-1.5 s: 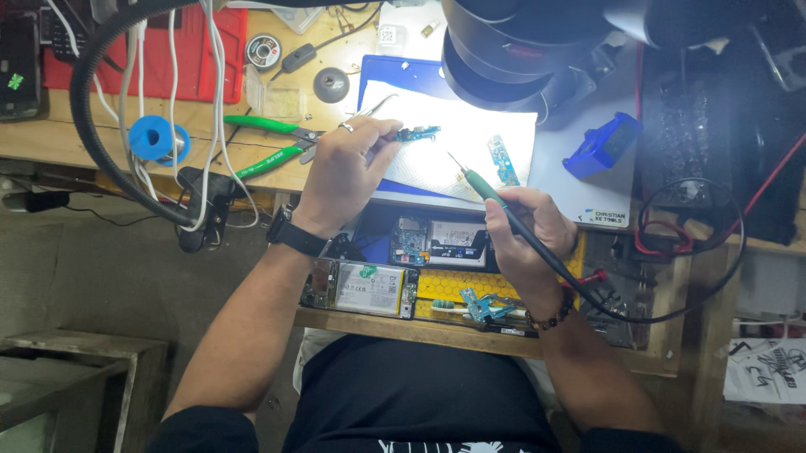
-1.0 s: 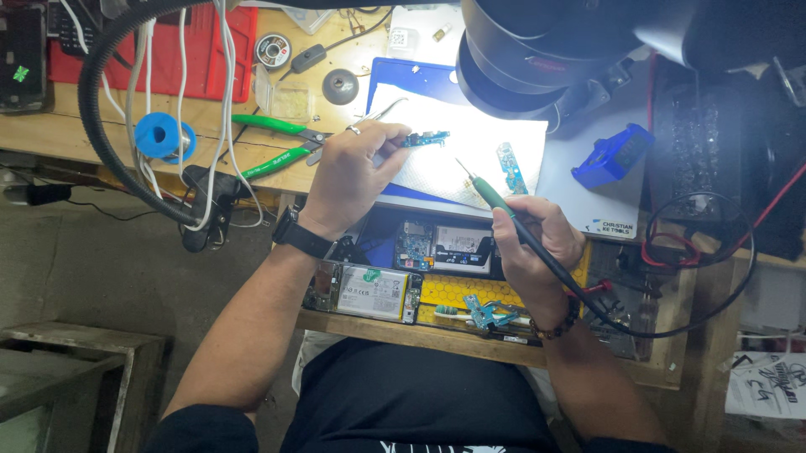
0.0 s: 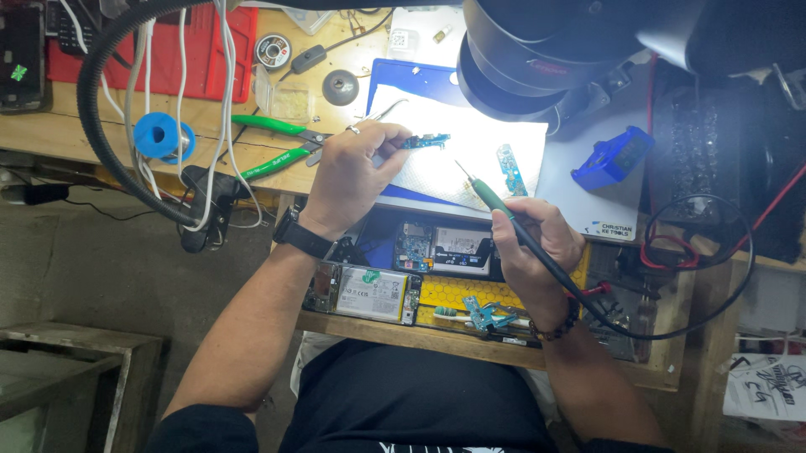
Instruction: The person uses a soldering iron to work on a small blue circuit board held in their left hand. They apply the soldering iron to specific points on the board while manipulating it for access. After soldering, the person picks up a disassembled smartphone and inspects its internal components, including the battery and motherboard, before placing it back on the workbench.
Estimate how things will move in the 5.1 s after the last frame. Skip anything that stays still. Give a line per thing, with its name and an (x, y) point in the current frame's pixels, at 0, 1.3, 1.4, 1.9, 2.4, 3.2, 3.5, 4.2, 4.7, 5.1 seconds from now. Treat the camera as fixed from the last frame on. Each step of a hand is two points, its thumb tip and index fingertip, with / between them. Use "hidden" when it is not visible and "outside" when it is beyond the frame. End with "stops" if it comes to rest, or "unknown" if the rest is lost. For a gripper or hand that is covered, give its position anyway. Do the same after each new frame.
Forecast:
small blue circuit board: (423, 141) (432, 156) (436, 159) (427, 159) (428, 164) (437, 160) stops
green and black soldering iron: (511, 221) (510, 218) (508, 219) (489, 220) (483, 221) (477, 224) stops
left hand: (406, 154)/(407, 135) (415, 166)/(409, 166) (416, 169)/(411, 168) (420, 177)/(413, 163) (419, 176)/(415, 165) stops
right hand: (499, 212)/(512, 203) (501, 212)/(514, 202) (495, 214)/(511, 204) (474, 217)/(489, 202) (469, 220)/(480, 207) (462, 224)/(472, 209) stops

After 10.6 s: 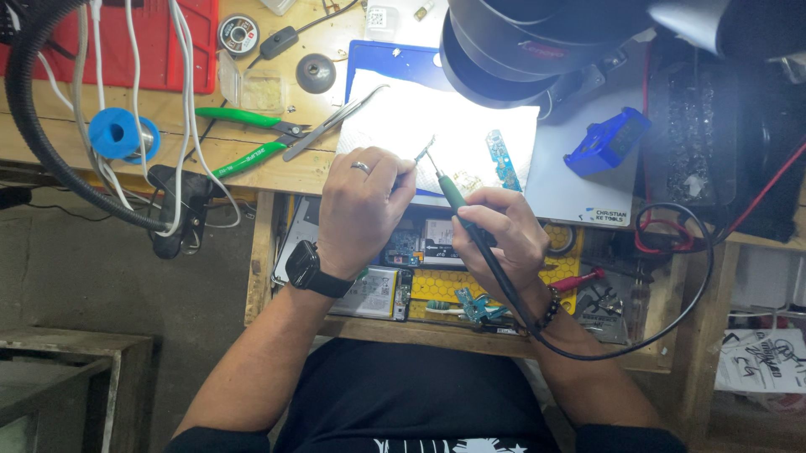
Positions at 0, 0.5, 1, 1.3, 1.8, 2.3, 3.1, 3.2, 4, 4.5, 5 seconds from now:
green and black soldering iron: (467, 220) (467, 220) (469, 220) (468, 218) (469, 218) (467, 220) (465, 218) (466, 220) (465, 220) (495, 203) (499, 206)
left hand: (413, 174)/(407, 171) (412, 174)/(406, 172) (411, 174)/(406, 167) (413, 173)/(406, 165) (413, 172)/(405, 166) (414, 172)/(405, 166) (412, 173)/(403, 167) (413, 174)/(404, 167) (413, 174)/(404, 167) (397, 160)/(396, 151) (400, 165)/(394, 148)
right hand: (452, 219)/(464, 206) (451, 221)/(463, 206) (453, 218)/(465, 205) (453, 218)/(465, 203) (453, 217)/(463, 202) (452, 219)/(461, 204) (450, 219)/(461, 204) (450, 219)/(462, 204) (448, 220)/(458, 205) (474, 211)/(492, 191) (487, 202)/(503, 192)

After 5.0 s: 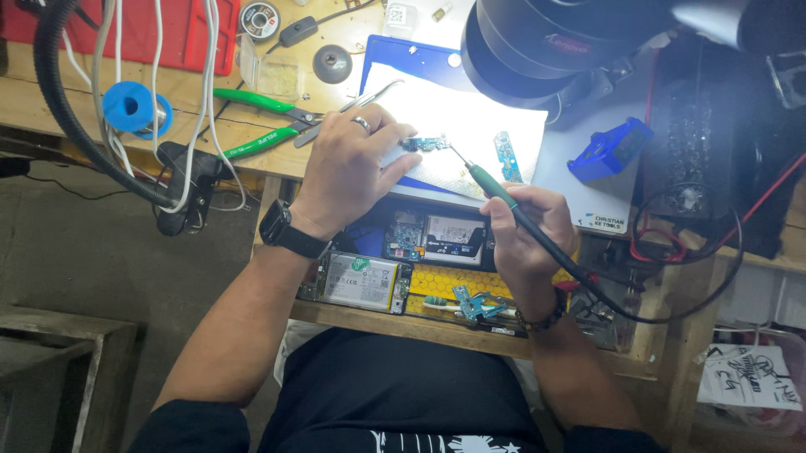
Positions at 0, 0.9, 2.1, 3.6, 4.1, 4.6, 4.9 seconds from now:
green and black soldering iron: (509, 204) (480, 209) stops
right hand: (497, 199)/(514, 191) (462, 201)/(480, 191) stops

